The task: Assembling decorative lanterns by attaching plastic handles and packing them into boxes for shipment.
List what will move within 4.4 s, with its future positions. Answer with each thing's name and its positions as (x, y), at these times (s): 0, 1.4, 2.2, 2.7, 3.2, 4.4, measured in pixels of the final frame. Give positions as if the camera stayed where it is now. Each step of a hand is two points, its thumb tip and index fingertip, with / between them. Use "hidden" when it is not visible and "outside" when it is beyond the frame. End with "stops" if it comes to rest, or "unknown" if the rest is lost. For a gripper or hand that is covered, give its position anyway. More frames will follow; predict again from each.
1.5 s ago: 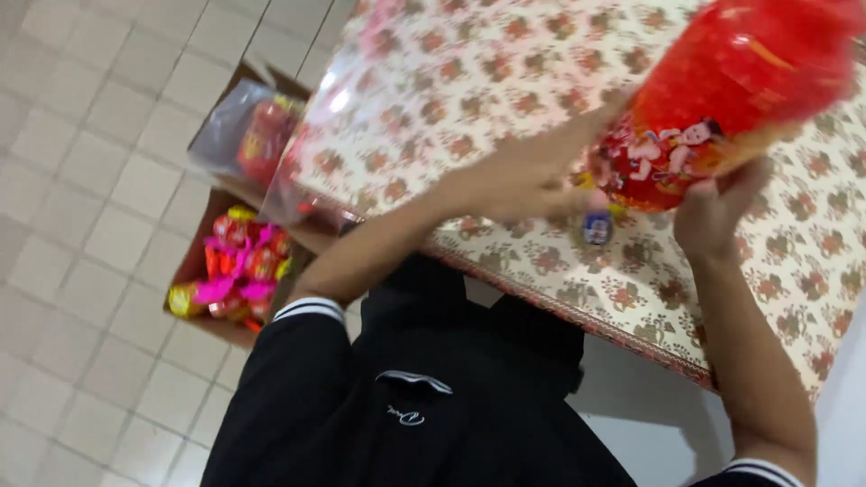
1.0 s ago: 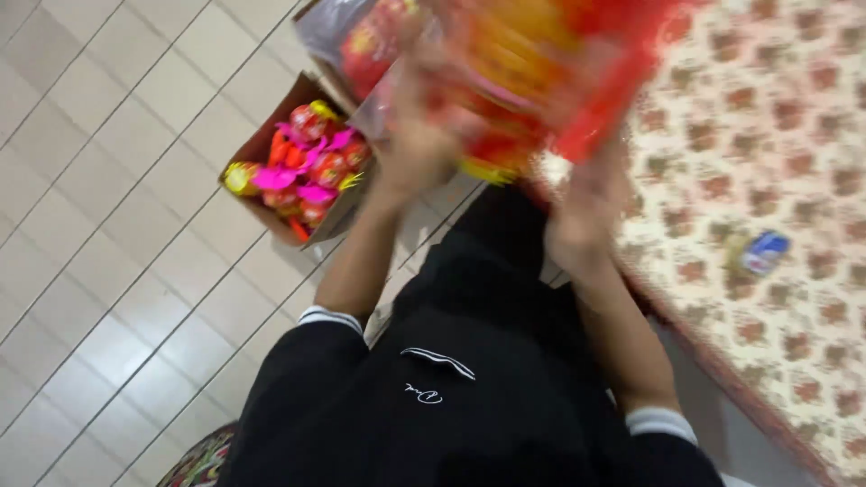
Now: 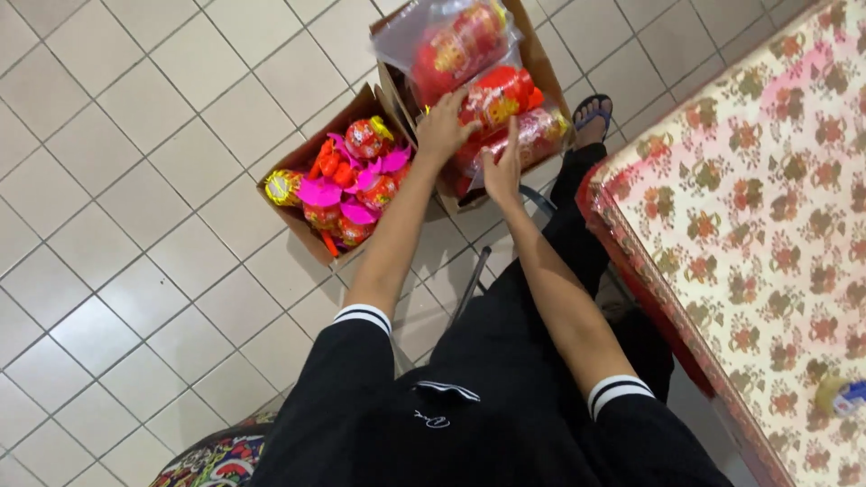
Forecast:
large red cylindrical lantern: (495, 100) (487, 116) stops
cardboard box of small pink-roofed lanterns: (338, 176) (345, 199) (272, 171) (584, 164) outside outside
small red lantern with pink roof and orange handle: (367, 138) (367, 138) (313, 95) hidden hidden outside
left hand: (481, 122)/(466, 89) (314, 266)/(316, 274) (166, 250)/(175, 259) unknown
right hand: (485, 150)/(511, 117) (410, 178)/(417, 161) (405, 155)/(400, 146) unknown

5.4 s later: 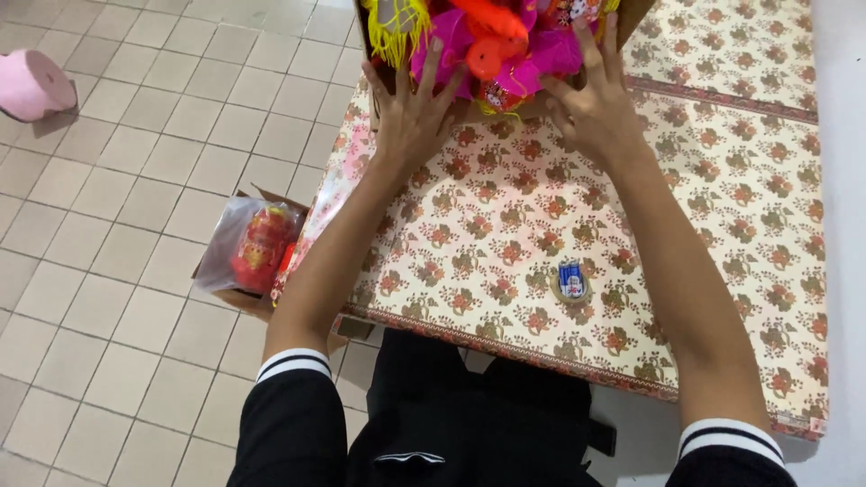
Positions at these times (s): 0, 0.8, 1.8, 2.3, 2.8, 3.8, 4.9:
small red lantern with pink roof and orange handle: (571, 14) (569, 45) (515, 125) (531, 141) (553, 130) (578, 105) (611, 78)
left hand: (463, 109)/(464, 63) (478, 128)/(460, 99) (485, 128)/(473, 86) (499, 140)/(488, 102) (497, 136)/(479, 87) (483, 143)/(452, 71) (507, 152)/(466, 116)
right hand: (546, 100)/(540, 82) (521, 137)/(527, 98) (525, 154)/(556, 121) (506, 173)/(562, 117) (534, 166)/(588, 107) (604, 129)/(590, 90) (646, 101)/(606, 69)

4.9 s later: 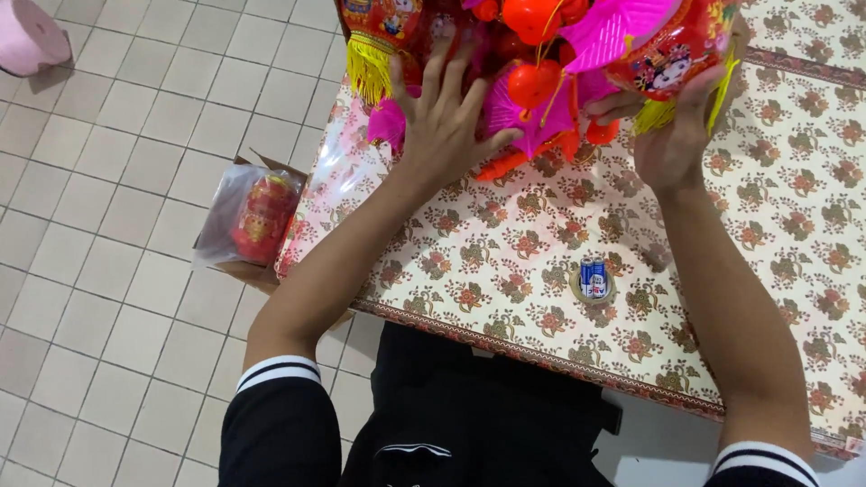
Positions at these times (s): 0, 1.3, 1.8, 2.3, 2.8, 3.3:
small red lantern with pink roof and orange handle: (663, 43) (840, 41) (797, 121) (738, 171) (711, 180) (679, 180)
left hand: (527, 133)/(479, 87) (497, 96)/(504, 57) (536, 140)/(549, 99) (545, 195)/(573, 135) (567, 220)/(594, 154) (554, 204)/(565, 176)
right hand: (709, 78)/(659, 32) (844, 55)/(855, 23) outside/(837, 65) (836, 191)/(717, 124) (791, 197)/(688, 158) (764, 190)/(677, 173)

